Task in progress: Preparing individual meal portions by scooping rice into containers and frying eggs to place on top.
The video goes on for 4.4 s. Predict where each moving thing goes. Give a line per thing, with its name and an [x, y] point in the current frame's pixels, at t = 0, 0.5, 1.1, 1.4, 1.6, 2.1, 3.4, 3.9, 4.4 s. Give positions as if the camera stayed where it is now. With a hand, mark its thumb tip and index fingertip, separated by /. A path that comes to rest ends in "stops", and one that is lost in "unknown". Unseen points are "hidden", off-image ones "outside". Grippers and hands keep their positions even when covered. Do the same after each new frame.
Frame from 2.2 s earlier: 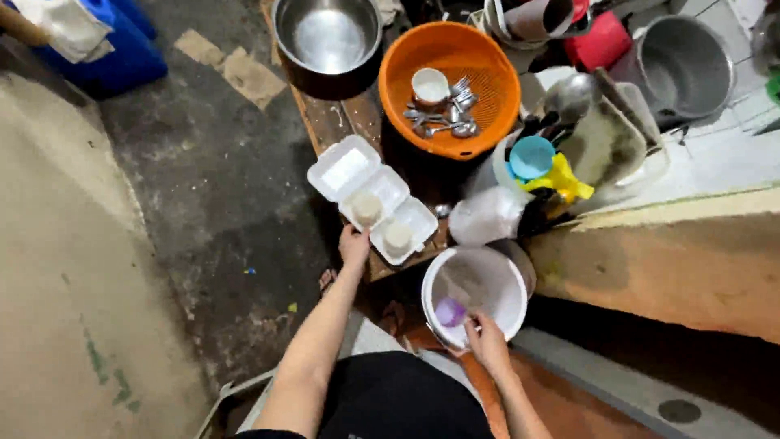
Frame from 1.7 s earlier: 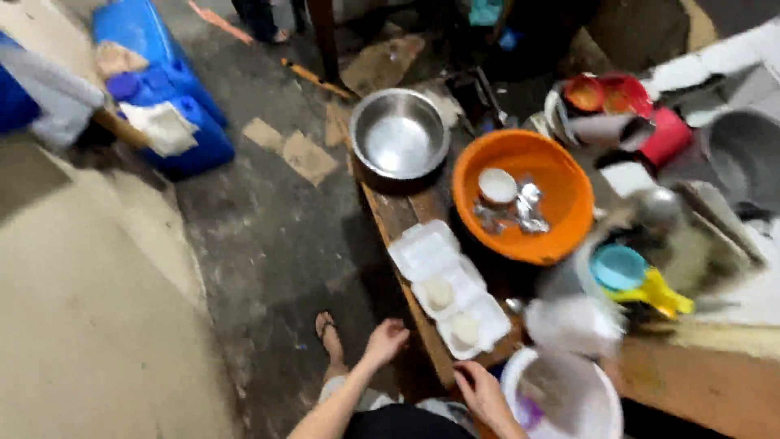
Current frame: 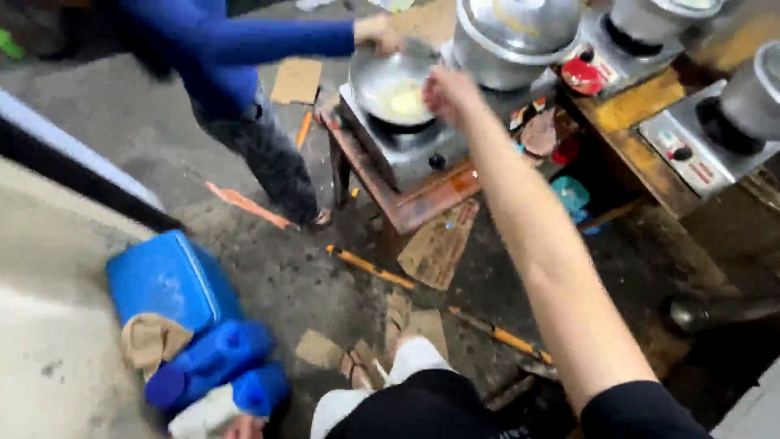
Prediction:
metal spatula: hidden [419, 64] [448, 62] [475, 41] [464, 24] [452, 41] [433, 71] [439, 64] [396, 42]
left hand: [246, 404]/[255, 409] [306, 368]/[305, 373] [307, 356]/[308, 360] [344, 366]/[345, 372] [378, 335]/[375, 339] [441, 175]/[427, 186] unknown
right hand: [432, 62]/[424, 83] [402, 57]/[395, 68] [482, 79]/[481, 78] [510, 27]/[505, 30] [499, 1]/[494, 9] [476, 5]/[469, 13] [472, 66]/[456, 70] [479, 85]/[471, 76] [439, 72]/[417, 55]

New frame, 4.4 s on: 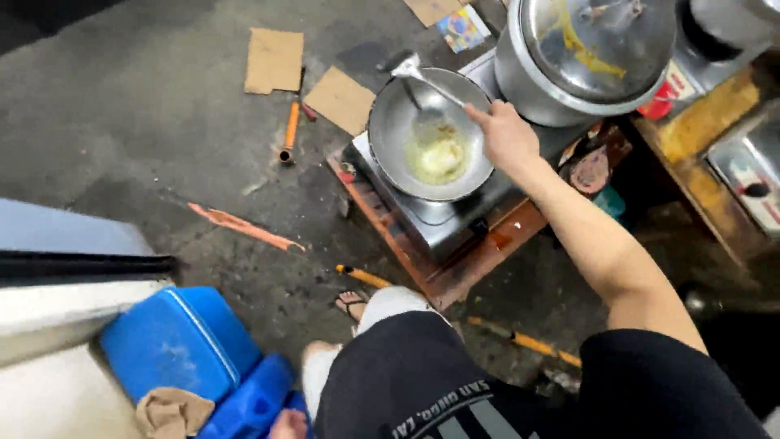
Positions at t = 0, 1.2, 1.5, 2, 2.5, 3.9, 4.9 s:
metal spatula: [439, 90] [472, 210] [402, 213] [351, 150] [336, 116] [346, 113] [354, 126]
left hand: [287, 407]/[305, 413] [208, 232]/[208, 236] [240, 186]/[242, 190] [249, 149]/[248, 151] [250, 140]/[250, 143] [245, 125]/[244, 129] [240, 119]/[241, 122]
right hand: [496, 132]/[467, 107] [482, 282]/[489, 271] [384, 292]/[396, 270] [326, 167]/[336, 175] [298, 128]/[313, 144] [297, 125]/[315, 131] [302, 124]/[331, 132]

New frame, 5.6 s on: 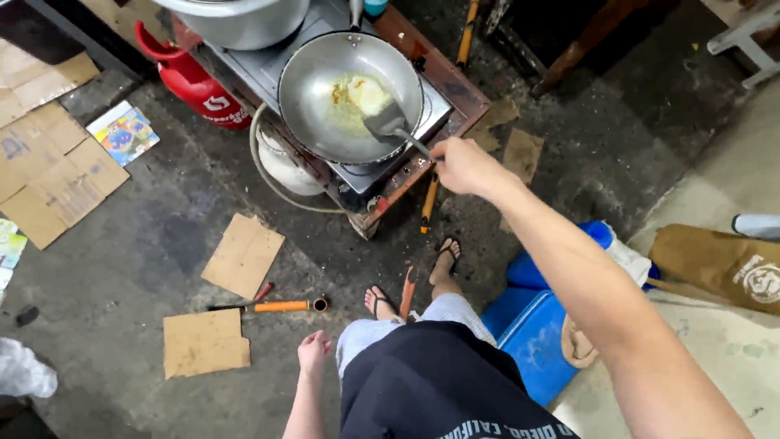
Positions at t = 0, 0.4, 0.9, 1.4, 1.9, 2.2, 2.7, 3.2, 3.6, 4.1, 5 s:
metal spatula: [411, 140] [428, 125] [433, 98] [401, 123] [394, 154] [394, 151] [393, 156] [396, 156] [394, 134] [384, 149] [356, 137]
right hand: [439, 164]/[433, 156] [466, 147]/[456, 142] [471, 117]/[466, 107] [440, 139]/[444, 164] [433, 162]/[436, 186] [430, 163]/[432, 183] [431, 167]/[437, 192] [431, 167]/[426, 173] [437, 162]/[430, 162] [426, 168]/[425, 177] [397, 156]/[388, 150]

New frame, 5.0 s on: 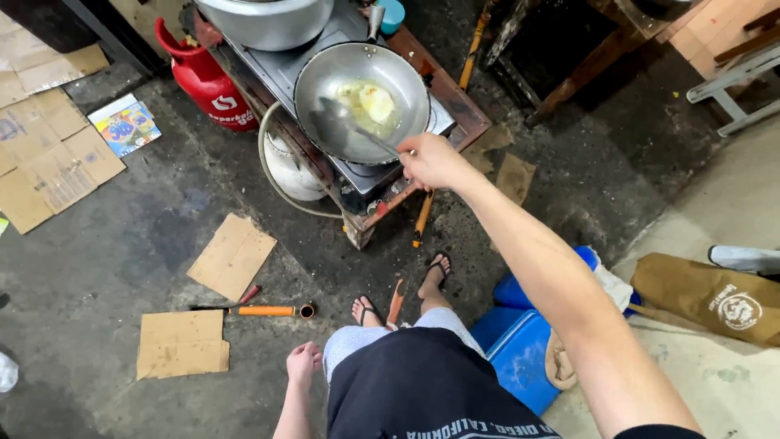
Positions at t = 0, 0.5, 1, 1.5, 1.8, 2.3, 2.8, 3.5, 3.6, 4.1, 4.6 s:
metal spatula: [368, 135] [402, 150] [390, 146] [394, 144] [400, 142] [415, 106] [426, 78] [466, 66] [467, 76] [451, 95] [440, 55]
fried egg: [375, 102] [375, 102] [378, 102] [382, 101] [381, 98] [361, 93] [371, 91] stops
left hand: [313, 343]/[315, 344] [317, 334]/[319, 334] [312, 333]/[314, 334] [309, 336]/[312, 337] [308, 337]/[310, 337] [311, 337]/[313, 336] [351, 326]/[352, 327] [389, 328]/[389, 330] [384, 321]/[384, 322] [368, 324]/[369, 324] [364, 316]/[366, 314]
right hand: [405, 155]/[396, 151] [423, 189]/[421, 194] [409, 192]/[404, 185] [412, 195]/[409, 185] [421, 185]/[414, 179] [457, 114]/[447, 111] [473, 61]/[457, 67] [524, 46]/[511, 59] [517, 50]/[513, 67] [506, 77]/[479, 83] [501, 60]/[494, 53]

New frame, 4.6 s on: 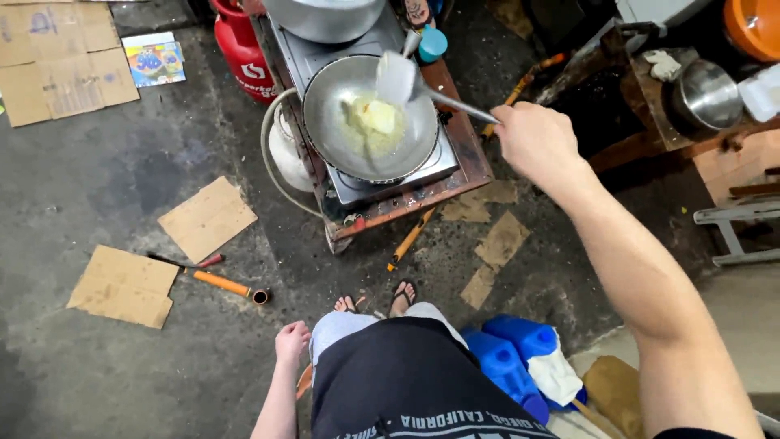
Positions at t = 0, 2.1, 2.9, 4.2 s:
metal spatula: [445, 100] [632, 87] outside outside
right hand: [500, 126]/[497, 116] [654, 127]/[646, 122] outside outside

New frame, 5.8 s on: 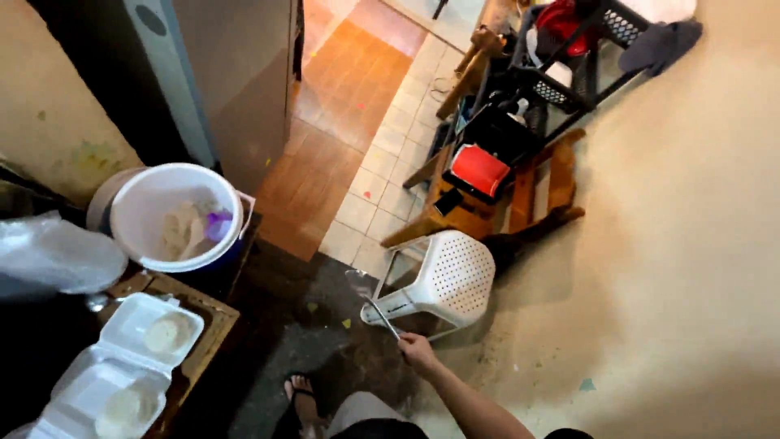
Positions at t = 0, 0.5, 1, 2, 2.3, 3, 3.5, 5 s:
metal spatula: [383, 317] [377, 275] [128, 376] hidden hidden hidden hidden hidden
right hand: [400, 342]/[393, 342] [401, 309]/[397, 300] [228, 398]/[216, 376] unknown

